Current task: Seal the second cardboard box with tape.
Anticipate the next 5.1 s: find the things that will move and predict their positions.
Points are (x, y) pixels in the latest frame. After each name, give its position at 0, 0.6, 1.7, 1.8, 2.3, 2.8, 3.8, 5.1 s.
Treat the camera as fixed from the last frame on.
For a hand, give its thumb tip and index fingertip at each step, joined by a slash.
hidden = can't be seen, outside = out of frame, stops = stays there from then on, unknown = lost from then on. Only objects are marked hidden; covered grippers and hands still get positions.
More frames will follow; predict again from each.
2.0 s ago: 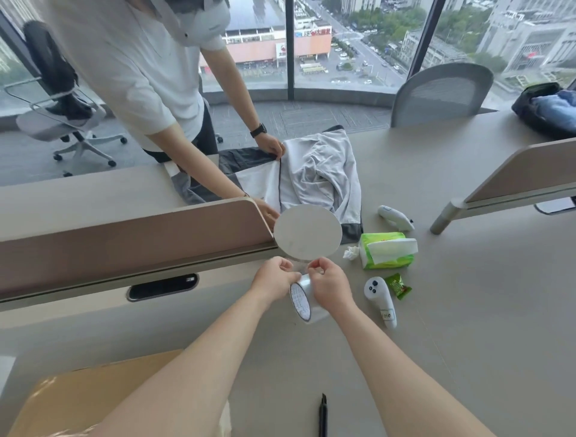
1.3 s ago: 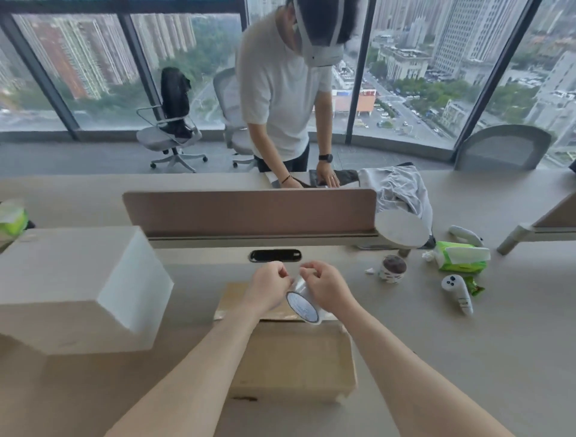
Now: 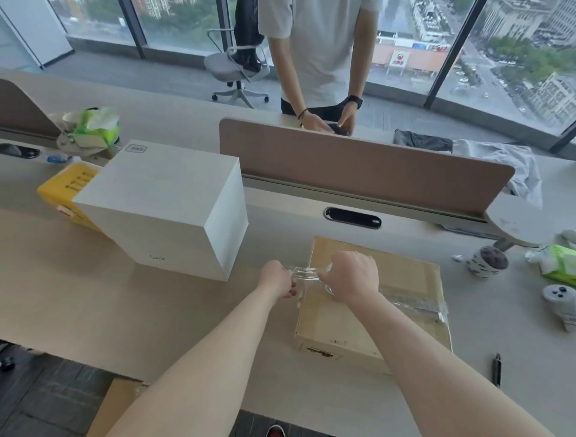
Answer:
roll of clear tape: (329, 280) (324, 277) (345, 278) (352, 279) (367, 285) (374, 287) (402, 293) (451, 303)
left hand: (286, 272)/(288, 277) (296, 284)/(300, 285) (329, 294)/(308, 262) (328, 294)/(307, 262) (329, 295)/(313, 263) (341, 299)/(326, 263) (363, 306)/(345, 266) (421, 323)/(387, 274)
right hand: (326, 268)/(337, 276) (322, 268)/(335, 277) (335, 271)/(350, 279) (341, 272)/(355, 275) (354, 276)/(364, 273) (364, 275)/(372, 276) (390, 283)/(398, 277) (445, 290)/(447, 284)

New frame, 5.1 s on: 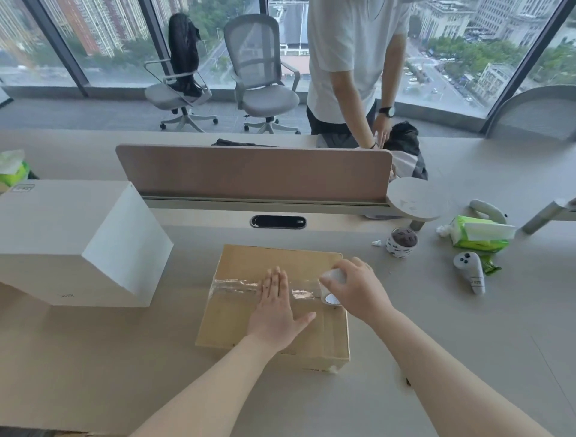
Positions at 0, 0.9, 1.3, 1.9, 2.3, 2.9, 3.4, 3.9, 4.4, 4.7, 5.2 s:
roll of clear tape: (333, 287) (359, 294) (357, 303) (359, 308) (353, 307) (360, 308) (365, 310) (371, 312) (376, 314) (376, 309) (366, 309)
black utility knife: (408, 382) (408, 382) (408, 382) (408, 382) (408, 382) (408, 382) (412, 361) (415, 340) (409, 344) (408, 331) (414, 318)
left hand: (312, 310)/(279, 269) (345, 314)/(312, 273) (344, 313)/(317, 274) (344, 297)/(337, 270) (345, 296)/(338, 270) (347, 303)/(341, 276) (358, 310)/(357, 282) (391, 325)/(392, 308) (385, 318)/(380, 304) (383, 312)/(368, 303) (366, 308)/(356, 299)
right hand: (323, 274)/(331, 269) (351, 283)/(361, 288) (349, 292)/(358, 293) (359, 296)/(368, 293) (350, 297)/(363, 293) (356, 297)/(371, 296) (374, 307)/(389, 308) (418, 342)/(420, 349) (416, 357)/(421, 360) (411, 344)/(414, 350) (404, 332)/(407, 328)

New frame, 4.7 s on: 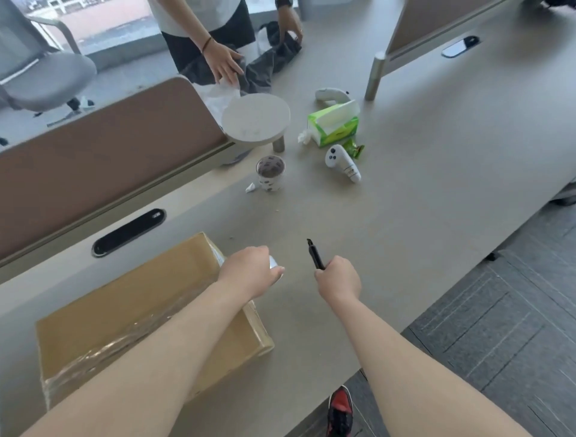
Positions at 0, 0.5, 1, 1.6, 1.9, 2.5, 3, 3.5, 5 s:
roll of clear tape: (271, 265) (265, 274) (271, 273) (281, 260) (282, 257) (283, 241) (295, 248) (302, 253) (290, 196)
black utility knife: (317, 258) (260, 257) (245, 256) (220, 274) (227, 275) (285, 292) (309, 281) (312, 293) (312, 293)
left hand: (278, 264)/(261, 263) (257, 274)/(244, 271) (261, 279)/(258, 273) (268, 264)/(276, 263) (268, 261)/(277, 261) (271, 249)/(271, 250) (274, 257)/(285, 255) (275, 259)/(297, 261) (268, 168)/(264, 154)
right hand: (322, 271)/(327, 274) (303, 273)/(303, 268) (293, 274)/(292, 273) (264, 282)/(265, 284) (263, 277)/(265, 277) (306, 298)/(306, 305) (316, 290)/(314, 296) (325, 276)/(329, 250) (288, 159)/(284, 164)

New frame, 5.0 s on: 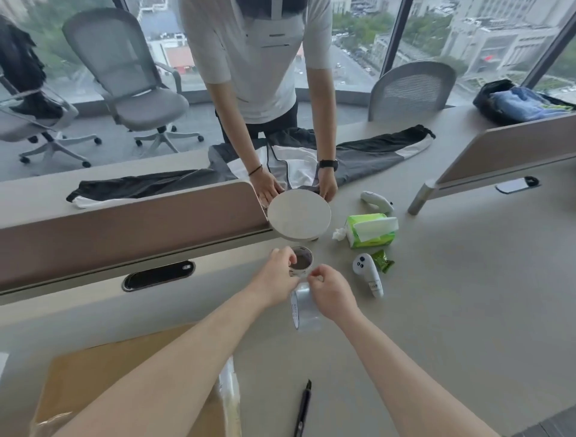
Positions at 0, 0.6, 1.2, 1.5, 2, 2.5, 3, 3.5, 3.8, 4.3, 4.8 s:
roll of clear tape: (306, 308) (309, 261) (309, 265) (311, 264) (309, 261) stops
left hand: (294, 278)/(293, 265) (299, 234)/(293, 240) (299, 234)/(293, 241) (299, 232)/(292, 240) (296, 231)/(288, 239) (242, 307)/(233, 316) (204, 414)/(212, 370) (211, 420)/(208, 362) (210, 421)/(208, 361) (211, 420)/(206, 361) outside/(63, 416)
right hand: (314, 277)/(308, 281) (314, 232)/(311, 235) (312, 234)/(313, 236) (312, 233)/(318, 238) (317, 231)/(322, 240) (277, 294)/(280, 297) (218, 403)/(218, 384) (223, 401)/(214, 392) (220, 392)/(224, 374) (222, 398)/(214, 399) (173, 403)/(211, 385)

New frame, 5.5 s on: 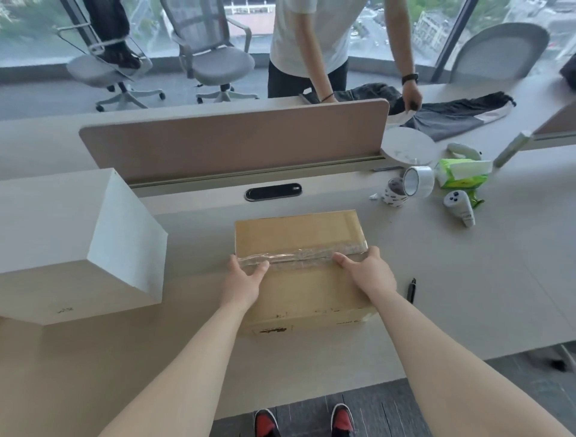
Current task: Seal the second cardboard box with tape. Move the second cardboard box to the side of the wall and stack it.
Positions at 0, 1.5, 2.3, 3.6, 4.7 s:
left hand: (266, 259)/(232, 252) (200, 403)/(143, 436) unknown
right hand: (337, 251)/(365, 258) (288, 278)/(298, 263) unknown

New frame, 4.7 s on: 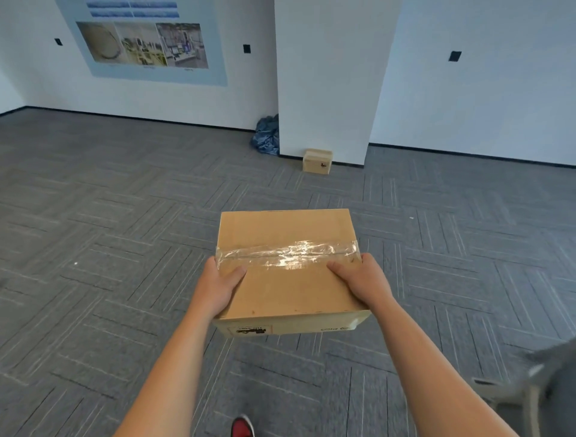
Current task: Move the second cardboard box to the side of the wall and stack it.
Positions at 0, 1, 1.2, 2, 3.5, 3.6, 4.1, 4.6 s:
left hand: (246, 264)/(230, 259) (280, 125)/(272, 126) (279, 114)/(272, 115) (293, 91)/(289, 92) (307, 125)/(304, 125) (307, 130)/(304, 131) (307, 142)/(304, 143) (307, 141)/(303, 143)
right hand: (329, 259)/(351, 259) (318, 128)/(331, 135) (315, 117)/(326, 123) (319, 94)/(328, 100) (323, 128)/(329, 132) (323, 134)/(329, 137) (323, 144)/(327, 147) (324, 144)/(328, 147)

